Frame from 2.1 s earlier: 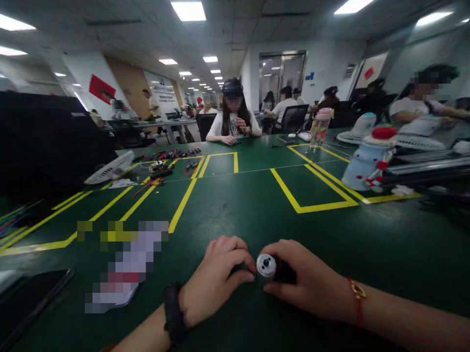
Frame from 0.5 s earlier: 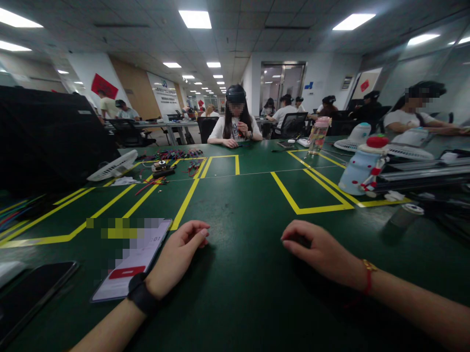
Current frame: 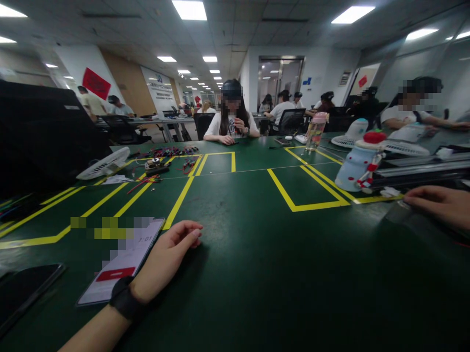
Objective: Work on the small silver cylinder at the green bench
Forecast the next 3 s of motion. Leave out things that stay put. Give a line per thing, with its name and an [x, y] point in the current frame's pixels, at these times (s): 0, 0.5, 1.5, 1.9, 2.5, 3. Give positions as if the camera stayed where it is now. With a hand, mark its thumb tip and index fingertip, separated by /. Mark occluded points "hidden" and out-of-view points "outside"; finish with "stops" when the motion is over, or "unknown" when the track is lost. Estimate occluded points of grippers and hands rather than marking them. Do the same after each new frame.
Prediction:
small silver cylindrical motor: [397, 211] [397, 211] [382, 204] [260, 252] [261, 257] [266, 256]
left hand: [203, 229]/[203, 228] [201, 230]/[203, 227] [205, 231]/[206, 229] [205, 230]/[206, 229] [255, 240]/[256, 246] [258, 264]/[257, 254]
right hand: [406, 199]/[409, 199] [414, 202]/[412, 199] [371, 213]/[383, 198] [260, 274]/[254, 247] [264, 277]/[259, 242] [269, 275]/[259, 246]

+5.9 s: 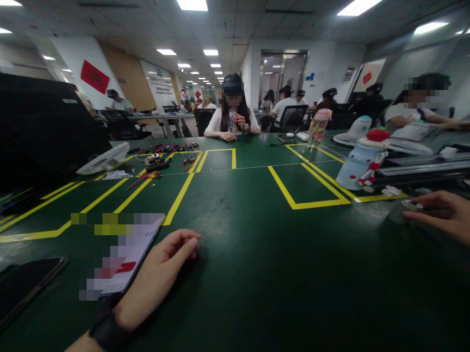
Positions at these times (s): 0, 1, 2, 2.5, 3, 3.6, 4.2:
small silver cylindrical motor: hidden [265, 254] [378, 202] [416, 211] stops
tiny metal ring: hidden [264, 248] [257, 263] [257, 263] hidden hidden hidden
left hand: [198, 238]/[199, 237] [254, 255]/[264, 243] [190, 240]/[194, 230] [193, 239]/[196, 230] [193, 242]/[195, 228] stops

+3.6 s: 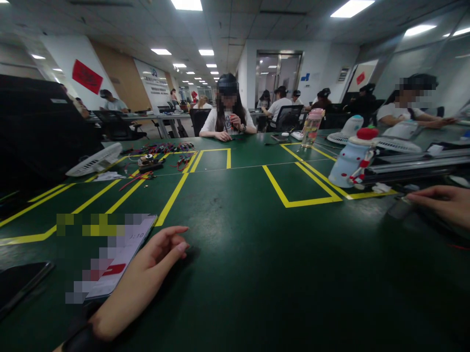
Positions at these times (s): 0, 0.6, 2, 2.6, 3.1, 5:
small silver cylindrical motor: [399, 208] [399, 208] [256, 252] [256, 251] [325, 206] [390, 208]
tiny metal ring: hidden hidden [256, 245] [242, 243] [247, 262] hidden
left hand: [184, 244]/[186, 230] [184, 245]/[186, 231] [203, 248]/[206, 234] [241, 244]/[243, 246] [207, 243]/[211, 237] [186, 246]/[188, 244]
right hand: [409, 199]/[417, 199] [410, 196]/[417, 199] [258, 271]/[255, 239] [259, 272]/[255, 247] [320, 216]/[322, 201] unknown

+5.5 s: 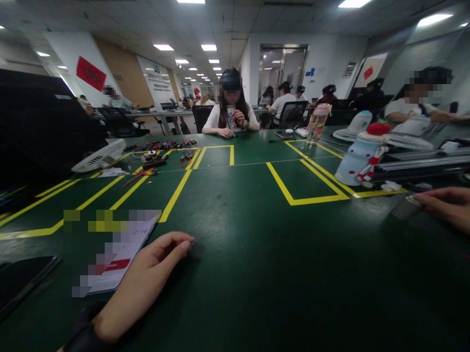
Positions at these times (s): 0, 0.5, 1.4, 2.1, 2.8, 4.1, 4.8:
small silver cylindrical motor: [405, 207] [409, 208] [260, 246] [273, 242] [421, 209] stops
tiny metal ring: hidden hidden [260, 241] [250, 259] [251, 259] hidden hidden
left hand: [190, 243]/[192, 240] [190, 243]/[192, 241] [234, 244]/[242, 233] [248, 255]/[251, 252] [182, 235]/[182, 229] [184, 239]/[183, 233] [184, 240]/[184, 233]

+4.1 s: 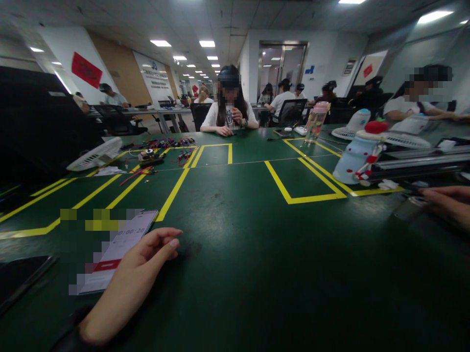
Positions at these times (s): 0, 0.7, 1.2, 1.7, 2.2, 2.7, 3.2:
small silver cylindrical motor: [410, 208] [410, 208] [392, 198] [259, 249] [258, 252] [259, 253] [277, 243]
tiny metal ring: hidden hidden hidden [258, 242] [257, 245] [259, 245] [251, 261]
left hand: [180, 238]/[180, 232] [181, 238]/[181, 232] [180, 239]/[182, 231] [195, 248]/[198, 234] [254, 242]/[260, 242] [253, 237]/[258, 243] [248, 255]/[250, 248]

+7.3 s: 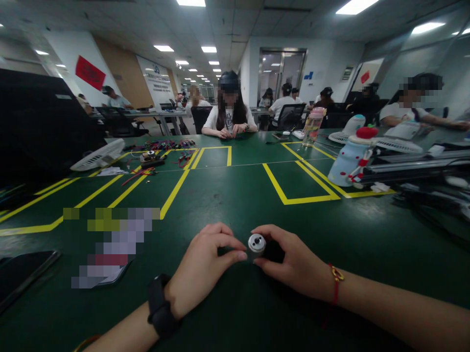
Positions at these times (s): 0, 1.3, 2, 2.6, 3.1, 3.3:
small silver cylindrical motor: [256, 245] [393, 207] [393, 207] [393, 207] [389, 207] [341, 209]
left hand: [245, 252]/[246, 253] [187, 233]/[189, 234] [187, 236]/[189, 236] stops
right hand: [260, 263]/[252, 238] [263, 240]/[262, 238] [400, 199]/[407, 197] [400, 201]/[402, 197] [379, 207]/[395, 201] [340, 220]/[344, 203]

